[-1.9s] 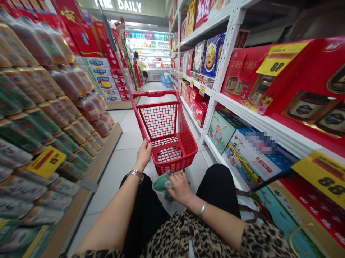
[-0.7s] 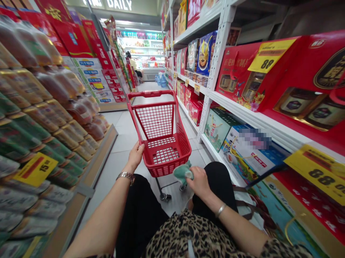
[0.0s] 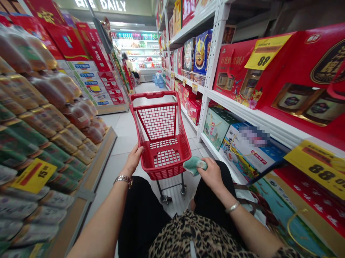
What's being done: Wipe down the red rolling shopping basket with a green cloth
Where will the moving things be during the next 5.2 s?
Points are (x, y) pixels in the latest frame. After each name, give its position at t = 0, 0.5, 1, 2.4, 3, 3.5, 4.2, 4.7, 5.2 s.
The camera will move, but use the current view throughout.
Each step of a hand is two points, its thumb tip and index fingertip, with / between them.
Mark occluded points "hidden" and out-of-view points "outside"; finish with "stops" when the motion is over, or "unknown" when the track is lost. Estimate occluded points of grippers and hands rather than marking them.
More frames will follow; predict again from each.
red rolling shopping basket: (161, 139) (166, 140) (167, 142) (170, 141) (177, 142) (175, 143) (166, 145) stops
green cloth: (194, 166) (192, 153) (190, 141) (180, 150) (195, 134) (197, 122) (197, 111) (193, 122) (182, 145)
left hand: (143, 146)/(145, 140) (148, 148)/(149, 143) (151, 149)/(148, 146) (147, 158)/(147, 149) (153, 158)/(154, 150) (152, 157)/(153, 148) (140, 155)/(144, 147) (140, 152)/(141, 145) (136, 151)/(137, 145)
right hand: (200, 167)/(199, 163) (196, 155)/(197, 152) (195, 143)/(195, 141) (186, 152)/(187, 149) (197, 135)/(202, 133) (200, 123)/(201, 121) (200, 114)/(201, 111) (195, 124)/(196, 119) (184, 148)/(186, 142)

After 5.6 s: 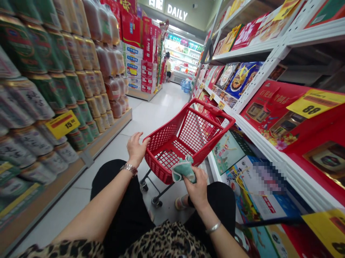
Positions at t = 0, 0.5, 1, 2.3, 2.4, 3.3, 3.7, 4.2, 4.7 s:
green cloth: (184, 171) (173, 181) (184, 163) (172, 172) (174, 171) (204, 151) (189, 160) (158, 185) (173, 176)
left hand: (151, 141)/(148, 136) (163, 164)/(160, 164) (158, 161)/(156, 163) (154, 159)/(153, 162) (154, 159)/(153, 162) (152, 159)/(151, 164) (151, 159)/(149, 163) (151, 159)/(149, 164) (147, 159)/(146, 164)
right hand: (185, 175)/(187, 169) (179, 185)/(176, 178) (188, 166)/(188, 161) (177, 176)/(175, 168) (180, 174)/(178, 167) (203, 157)/(206, 151) (186, 166)/(190, 158) (159, 192)/(160, 180) (175, 181)/(176, 173)

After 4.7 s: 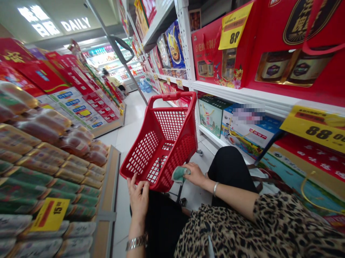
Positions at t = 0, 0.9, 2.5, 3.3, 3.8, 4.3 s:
green cloth: (180, 174) (199, 137) (181, 148) (163, 186) (153, 182) (158, 173)
right hand: (184, 176)/(180, 170) (199, 138)/(200, 136) (182, 154)/(181, 147) (171, 191)/(162, 182) (161, 184)/(152, 176) (166, 173)/(160, 166)

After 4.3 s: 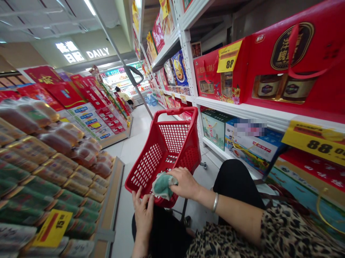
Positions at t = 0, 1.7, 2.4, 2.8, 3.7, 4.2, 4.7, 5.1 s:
red rolling shopping basket: (167, 158) (164, 159) (168, 153) (170, 149) (161, 153) (158, 157) (155, 160) (154, 162)
green cloth: (163, 186) (181, 131) (188, 125) (195, 118) (192, 119) (180, 138) (181, 161) (181, 168)
left hand: (150, 197)/(153, 200) (144, 194)/(146, 199) (144, 184)/(147, 186) (143, 177)/(146, 177) (124, 174)/(125, 171) (158, 161)/(159, 154) (157, 165)/(158, 154) (155, 170)/(158, 156)
right hand: (171, 186)/(165, 178) (187, 132)/(185, 128) (194, 124)/(192, 122) (201, 120)/(200, 116) (199, 119)/(197, 116) (188, 140)/(181, 134) (184, 166)/(180, 165) (185, 173)/(182, 173)

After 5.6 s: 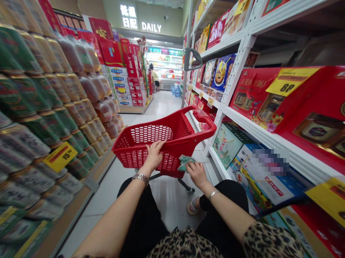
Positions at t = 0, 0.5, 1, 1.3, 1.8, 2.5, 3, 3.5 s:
red rolling shopping basket: (161, 145) (157, 144) (147, 147) (145, 148) (156, 144) (182, 141) (184, 144) (178, 143)
green cloth: (185, 163) (199, 138) (195, 137) (190, 142) (168, 156) (185, 151) (215, 143) (229, 138)
left hand: (158, 154)/(166, 142) (151, 152)/(158, 143) (161, 143)/(163, 145) (161, 144)/(163, 151) (150, 141)/(153, 146) (159, 135)/(167, 147) (153, 129)/(158, 141) (148, 126)/(150, 138)
right hand: (189, 168)/(185, 166) (206, 143)/(202, 136) (201, 138)/(194, 133) (199, 143)/(193, 139) (181, 160)/(171, 151) (196, 155)/(187, 145) (224, 148)/(217, 139) (234, 142)/(230, 134)

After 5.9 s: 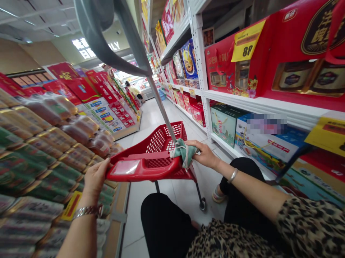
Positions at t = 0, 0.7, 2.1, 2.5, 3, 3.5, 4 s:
red rolling shopping basket: (159, 156) (167, 155) (167, 154) (167, 156) (165, 153) stops
green cloth: (183, 152) (182, 151) (202, 129) (197, 135) (171, 155) (178, 175) (186, 182)
left hand: (111, 160)/(110, 168) (103, 166)/(115, 165) (132, 171)/(141, 177) (134, 170)/(144, 177) stops
right hand: (192, 155)/(183, 146) (187, 153)/(177, 145) (206, 130)/(201, 126) (200, 138)/(197, 131) (178, 159)/(171, 148) (183, 180)/(178, 172) (193, 189)/(187, 183)

